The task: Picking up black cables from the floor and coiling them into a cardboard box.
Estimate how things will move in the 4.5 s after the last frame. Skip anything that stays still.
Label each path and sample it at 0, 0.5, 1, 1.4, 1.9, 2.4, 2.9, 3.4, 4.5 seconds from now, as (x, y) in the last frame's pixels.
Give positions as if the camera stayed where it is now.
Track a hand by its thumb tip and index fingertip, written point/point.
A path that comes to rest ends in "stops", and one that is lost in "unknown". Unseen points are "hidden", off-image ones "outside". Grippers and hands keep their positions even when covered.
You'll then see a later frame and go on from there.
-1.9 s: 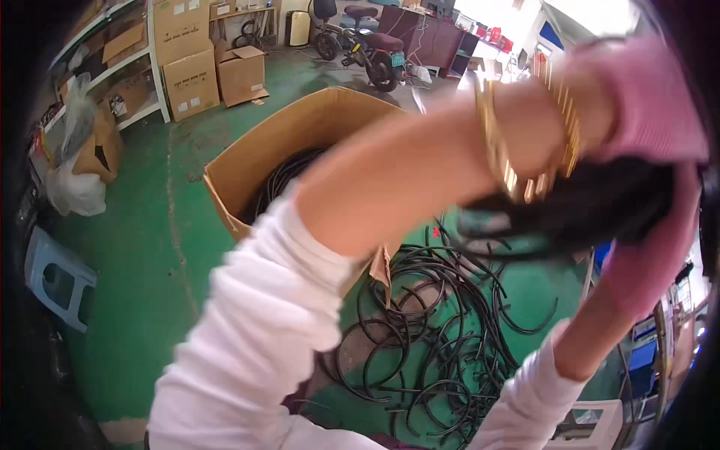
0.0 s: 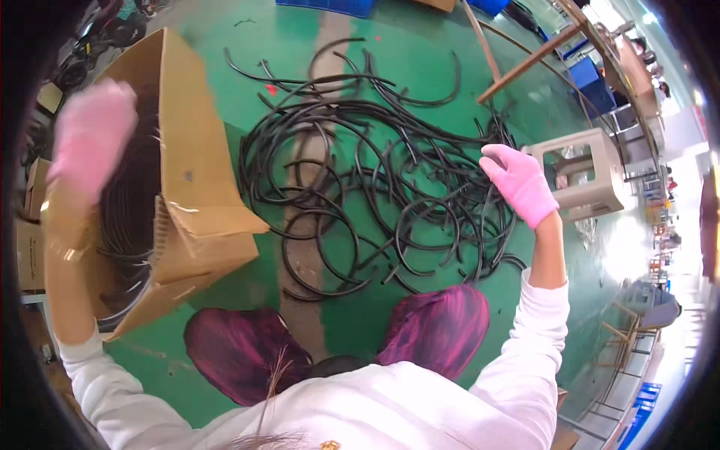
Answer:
bundle of black cables: hidden hidden (428, 210) (424, 221) (429, 214) (429, 171) (412, 221) (334, 111) (363, 95)
left hand: (112, 118)/(113, 112) (536, 335)/(536, 322) (498, 325)/(497, 322) (407, 275)/(405, 271) (400, 271)/(399, 266) (391, 263)/(390, 258) (358, 253)/(357, 250) (323, 255)/(321, 254) (313, 256)/(310, 251)
right hand: (488, 160)/(492, 151) (550, 125)/(550, 128) (425, 216)/(427, 207) (428, 241)/(429, 230) (436, 205)/(435, 205) (439, 168)/(442, 158) (427, 220)/(420, 210) (355, 105)/(351, 101) (414, 106)/(409, 93)

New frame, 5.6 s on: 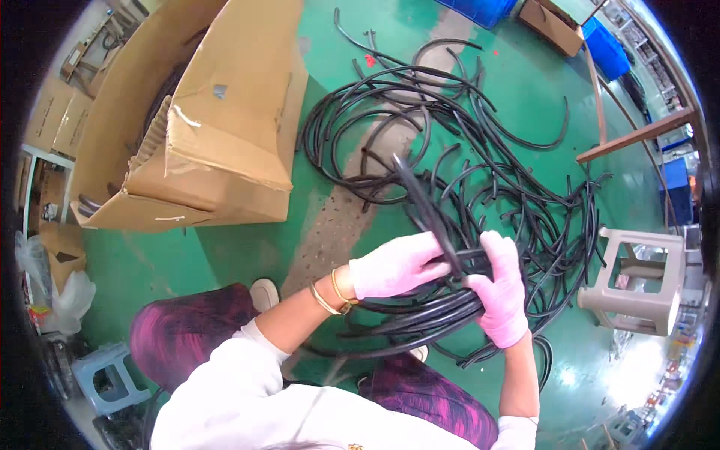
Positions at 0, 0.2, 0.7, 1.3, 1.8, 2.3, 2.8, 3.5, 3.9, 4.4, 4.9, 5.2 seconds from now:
bundle of black cables: (444, 295) (486, 304) (507, 325) (492, 348) (483, 371) (453, 355) (458, 332) (503, 356) (472, 351) (501, 349) (485, 363) (478, 349)
left hand: (441, 261)/(443, 249) (472, 150)/(478, 133) (538, 17)/(529, 16) (611, 286)/(579, 306) (404, 201)/(400, 200) (402, 217)/(403, 212) (466, 294)/(471, 271) (385, 215)/(391, 202) (502, 215)/(505, 201) (461, 186)/(466, 185) (434, 254)/(448, 239) (466, 334)/(488, 325)
right hand: (472, 286)/(477, 271) (529, 289)/(534, 278) (556, 328)/(561, 319) (541, 327)/(556, 315) (530, 345)/(542, 332) (482, 340)/(493, 325) (494, 327)/(506, 318) (546, 360)/(562, 344) (524, 336)/(534, 326) (561, 345)/(569, 338) (526, 352)/(532, 338) (507, 342)/(516, 330)

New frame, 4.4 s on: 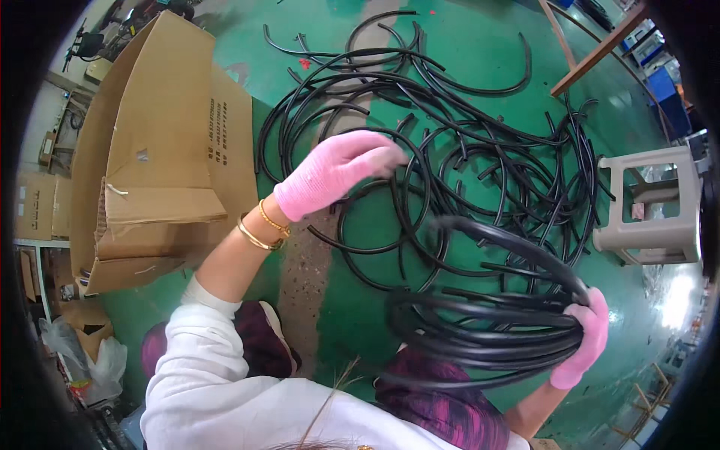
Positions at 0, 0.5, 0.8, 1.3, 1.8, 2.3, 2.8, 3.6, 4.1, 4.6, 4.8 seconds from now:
bundle of black cables: (495, 332) (478, 351) (457, 340) (464, 341) (470, 364) (482, 350) (488, 339) (417, 342) (54, 167) hidden (48, 187)
left hand: (388, 159)/(400, 157) (409, 238)/(419, 218) (435, 326)/(465, 310) (376, 187)/(380, 175) (457, 360)/(495, 323) (425, 190)/(429, 188) (473, 182)/(473, 173) (517, 318)/(491, 298) unknown
right hand: (569, 315)/(577, 306) (527, 330)/(530, 313) (497, 325)/(503, 310) (508, 333)/(508, 306) (494, 343)/(503, 321) (522, 339)/(528, 328) (526, 339)/(534, 331) (502, 311)/(574, 220) unknown

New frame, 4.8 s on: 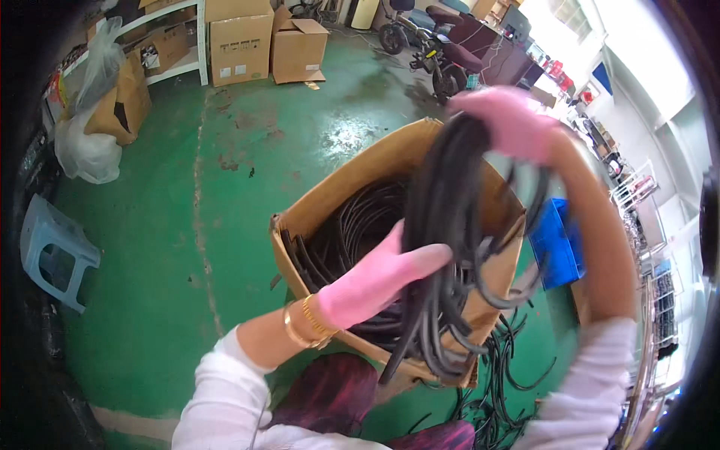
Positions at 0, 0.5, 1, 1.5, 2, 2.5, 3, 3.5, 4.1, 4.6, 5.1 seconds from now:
bundle of black cables: (444, 219) (361, 250) (348, 275) (347, 261) (344, 259) (343, 288) (338, 288) (406, 253) hidden hidden hidden
left hand: (451, 252)/(458, 231) (345, 277)/(346, 247) (342, 275)/(347, 250) (343, 273)/(348, 255) (337, 269)/(341, 253) (394, 300)/(380, 284) (368, 296)/(359, 278) (338, 313)/(363, 281) (508, 426)/(528, 416) (476, 439)/(491, 434) (469, 435)/(480, 430)
right hand: (483, 141)/(455, 111) (369, 200)/(359, 196) (322, 277)/(348, 245) (320, 276)/(334, 248) (354, 250)/(344, 254) (381, 266)/(378, 264) (392, 237)/(393, 237) (565, 388)/(565, 374) outside outside outside

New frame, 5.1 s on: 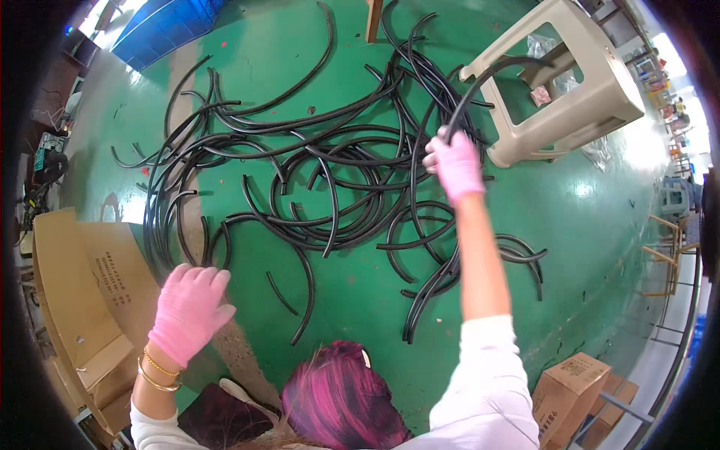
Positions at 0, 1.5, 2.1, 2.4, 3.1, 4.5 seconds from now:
bundle of black cables: (456, 121) (279, 237) (178, 283) (149, 295) (251, 275) (213, 275)
left hand: (226, 305)/(222, 277) (281, 274)/(300, 264) (179, 305)/(191, 266) (144, 304)/(152, 270) (255, 274)/(253, 225) (229, 307)/(227, 242)
right hand: (434, 144)/(442, 137) (326, 304)/(330, 286) (441, 197)/(456, 186) (459, 194)/(469, 192) (460, 233)/(462, 239) (432, 181)/(435, 177)

